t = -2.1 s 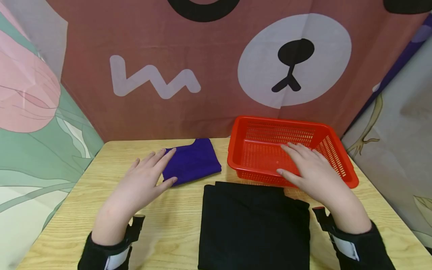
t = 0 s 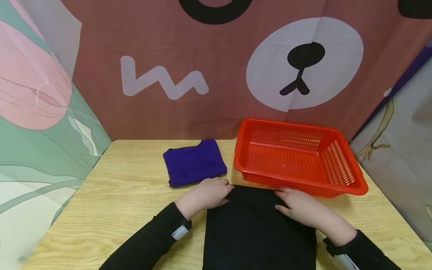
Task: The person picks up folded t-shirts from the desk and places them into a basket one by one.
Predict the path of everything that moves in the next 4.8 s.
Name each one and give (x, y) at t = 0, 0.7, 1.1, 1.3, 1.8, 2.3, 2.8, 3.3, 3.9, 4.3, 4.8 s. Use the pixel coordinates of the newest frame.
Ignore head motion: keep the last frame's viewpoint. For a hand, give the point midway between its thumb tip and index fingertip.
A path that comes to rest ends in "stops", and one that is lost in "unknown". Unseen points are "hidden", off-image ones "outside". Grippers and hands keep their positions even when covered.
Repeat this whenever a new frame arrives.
folded black t-shirt: (260, 229) (260, 229) (261, 229) (261, 229) (260, 229) (260, 228) (260, 224) (263, 215) (270, 198) (278, 182) (286, 174)
left hand: (232, 196) (233, 193) (233, 193) (233, 192) (232, 189) (233, 187) (232, 182) (233, 172) (236, 160) (240, 154) (246, 142)
right hand: (275, 200) (275, 202) (275, 204) (276, 201) (283, 200) (287, 200) (289, 194) (296, 188) (305, 176) (316, 166) (330, 154)

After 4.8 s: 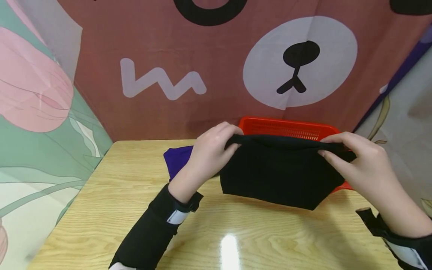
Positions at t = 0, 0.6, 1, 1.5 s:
folded black t-shirt: (279, 170) (293, 158) (301, 152) (307, 142)
left hand: (243, 140) (256, 125) (264, 116) (271, 105)
right hand: (324, 150) (347, 132) (357, 125) (366, 111)

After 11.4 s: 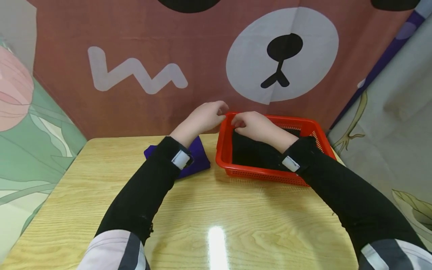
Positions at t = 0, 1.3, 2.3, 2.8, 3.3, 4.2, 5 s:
folded purple t-shirt: (194, 157) (194, 157) (175, 163) (173, 163) (173, 172) (172, 189) (169, 191)

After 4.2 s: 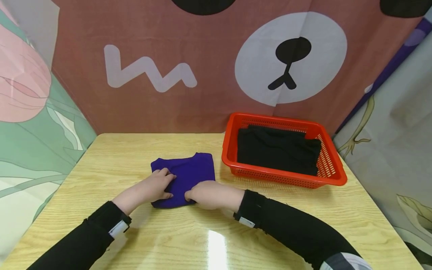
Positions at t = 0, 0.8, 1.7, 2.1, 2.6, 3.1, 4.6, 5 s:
folded purple t-shirt: (184, 179) (182, 181) (184, 181) (184, 181) (183, 182) (181, 186) (180, 153) (181, 143)
left hand: (176, 188) (174, 171) (173, 167) (171, 167) (168, 167) (164, 166) (157, 137) (156, 128)
right hand: (193, 204) (190, 179) (193, 163) (193, 163) (194, 164) (195, 159) (202, 135) (205, 125)

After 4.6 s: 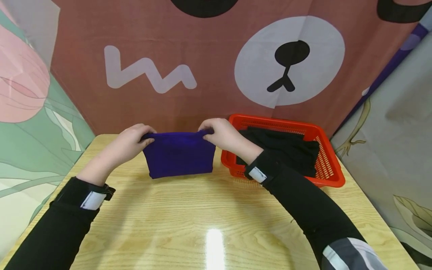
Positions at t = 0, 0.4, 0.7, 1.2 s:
folded purple t-shirt: (180, 154) (180, 144) (185, 135) (202, 128)
left hand: (157, 138) (156, 129) (157, 119) (172, 110)
right hand: (202, 136) (205, 126) (210, 115) (226, 104)

